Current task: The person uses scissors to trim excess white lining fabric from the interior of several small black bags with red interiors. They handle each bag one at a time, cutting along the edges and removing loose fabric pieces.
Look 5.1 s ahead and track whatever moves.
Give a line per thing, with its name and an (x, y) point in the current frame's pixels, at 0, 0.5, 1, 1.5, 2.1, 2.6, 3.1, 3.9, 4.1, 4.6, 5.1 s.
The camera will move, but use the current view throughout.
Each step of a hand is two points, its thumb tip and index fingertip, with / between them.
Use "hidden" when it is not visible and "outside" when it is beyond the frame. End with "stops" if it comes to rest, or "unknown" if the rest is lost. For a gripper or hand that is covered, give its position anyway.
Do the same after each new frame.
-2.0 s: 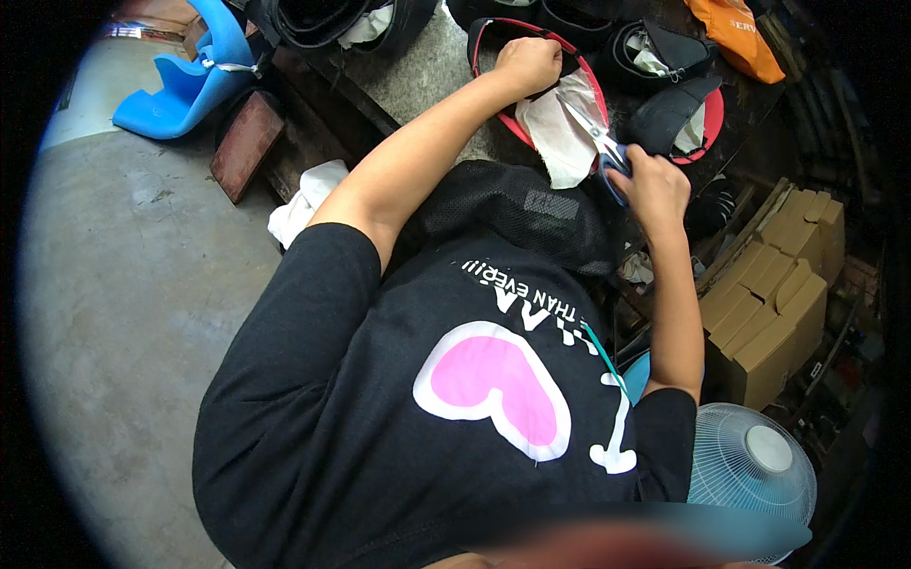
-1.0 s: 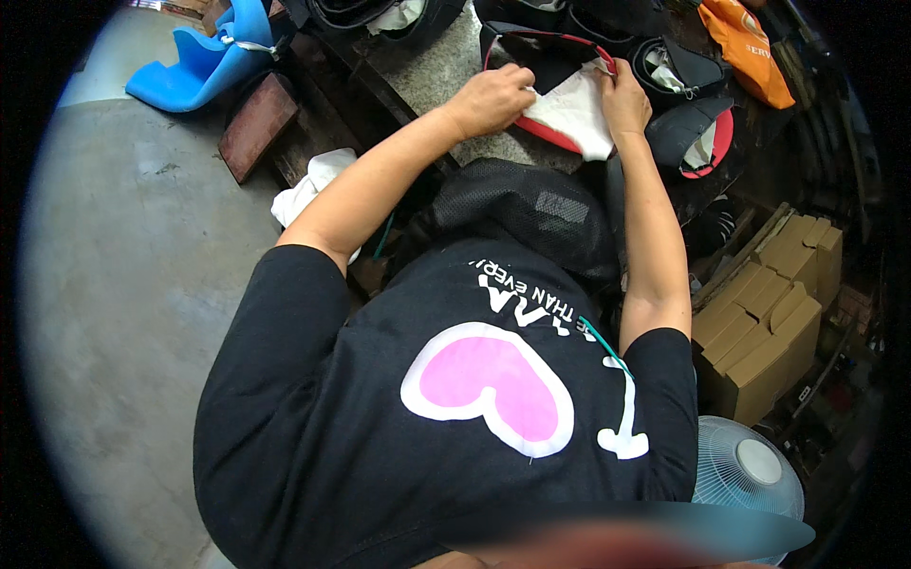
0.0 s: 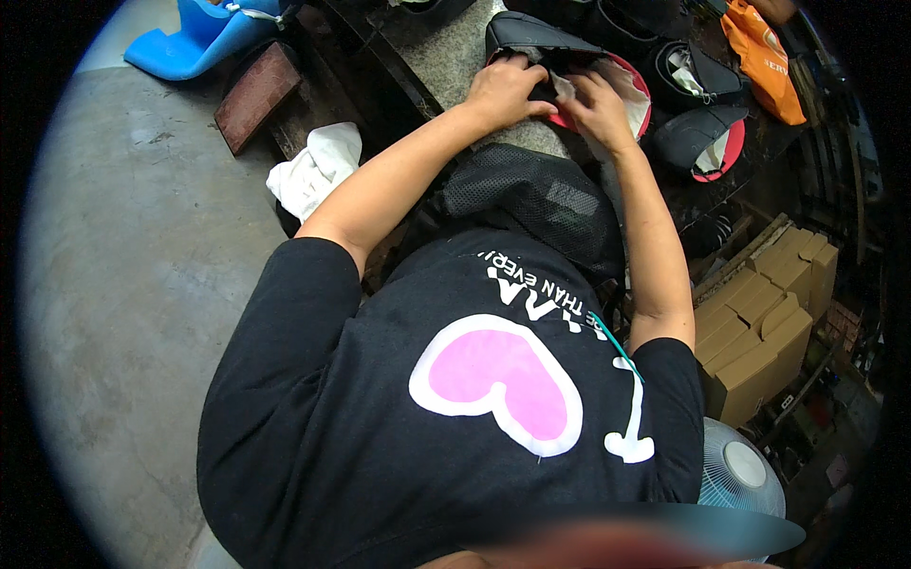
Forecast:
black bag with red interior and white lining: (569, 74) (570, 75) (569, 79) (570, 79) (565, 86) (563, 101) (564, 99) (573, 65) (573, 65) (577, 77) (573, 79)
left hand: (548, 107)/(540, 79) (545, 95)/(540, 76) (542, 82)/(539, 74) (550, 91)/(555, 72) (561, 103)/(551, 77) (557, 120)/(540, 98) (543, 85)/(545, 78) (531, 88)/(537, 78) (531, 91)/(536, 81) (536, 95)/(527, 86) (559, 90)/(545, 76)
right hand: (564, 89)/(572, 81) (578, 87)/(572, 86) (592, 77)/(589, 75) (575, 73)/(586, 66) (588, 79)/(583, 73) (574, 84)/(570, 76) (558, 94)/(554, 87) (554, 60)/(543, 43) (560, 66)/(555, 51) (579, 86)/(575, 80) (584, 94)/(587, 56)

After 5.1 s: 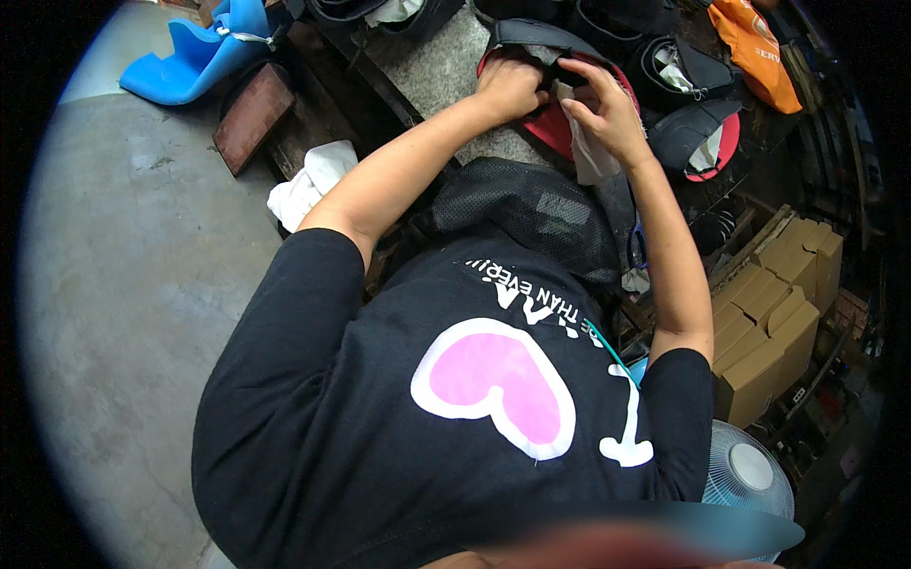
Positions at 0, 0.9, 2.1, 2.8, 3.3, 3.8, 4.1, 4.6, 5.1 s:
blue-handled scissors: (636, 230) hidden hidden hidden (641, 223) (658, 240) (595, 170) (597, 181) (586, 162)
left hand: (547, 97)/(532, 84) (528, 107)/(532, 97) (529, 122)/(542, 95) (548, 119)/(556, 94) (538, 103)/(561, 80) (546, 88)/(546, 83) (547, 83)/(545, 80) stops
right hand: (571, 100)/(570, 61) (572, 113)/(566, 106) (559, 128)/(548, 113) (569, 127)/(560, 123) (641, 241)/(657, 233) (649, 250)/(657, 241) (596, 180)/(624, 170) (592, 185)/(616, 185) (586, 172)/(612, 167)

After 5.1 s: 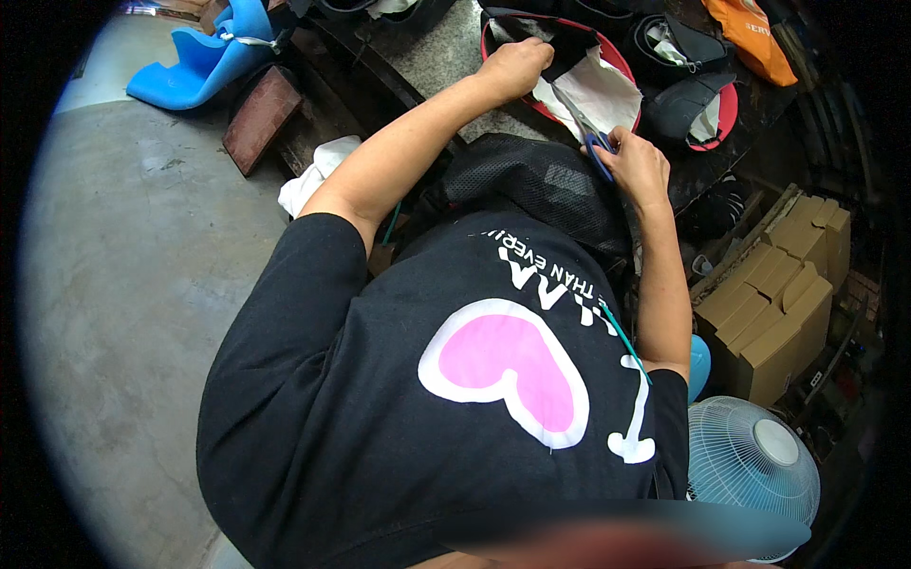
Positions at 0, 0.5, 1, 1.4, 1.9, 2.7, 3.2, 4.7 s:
blue-handled scissors: (588, 132) (655, 204) hidden hidden hidden hidden (660, 218) (660, 218)
left hand: (546, 62)/(543, 60) (534, 85)/(551, 59) (548, 87)/(557, 68) (539, 110)/(535, 86) (532, 90)/(527, 77) (532, 96)/(550, 87) (529, 102)/(538, 97) (532, 97)/(544, 93)
right hand: (591, 148)/(616, 144) (658, 223)/(674, 216) (550, 93)/(560, 74) (575, 89)/(568, 82) (573, 106)/(567, 102) (573, 104)/(566, 103) (622, 132)/(629, 122) (685, 114)/(692, 119)

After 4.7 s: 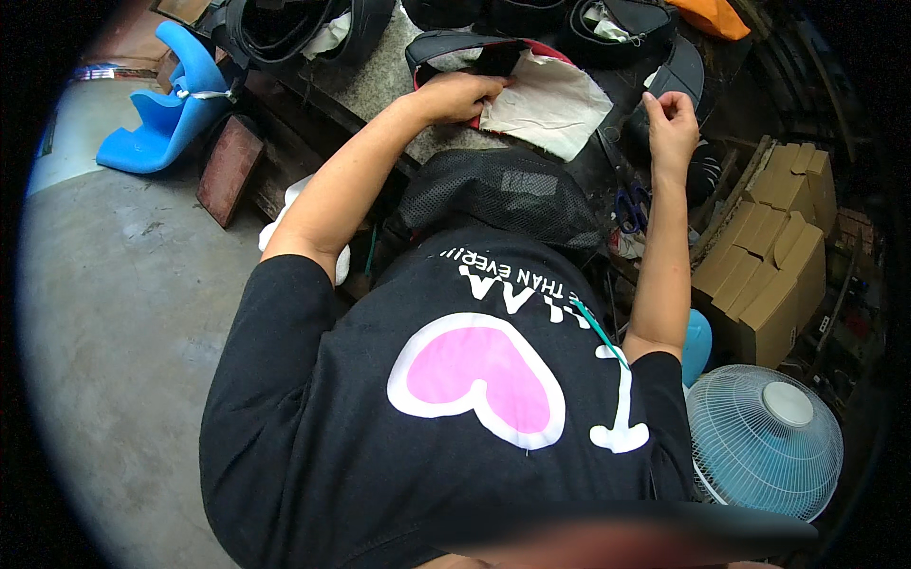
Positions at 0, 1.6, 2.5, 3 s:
black bag with red interior and white lining: (505, 85) (508, 64) (496, 79) (495, 79)
blue-handled scissors: (626, 196) (556, 118) (535, 99) (547, 106)
left hand: (480, 104)/(491, 97) (520, 65)/(508, 48) (478, 86)/(475, 82) (476, 88)/(474, 86)
right hand: (636, 90)/(644, 93) (578, 136)/(601, 121) (579, 114)/(578, 82) (575, 117)/(578, 93)

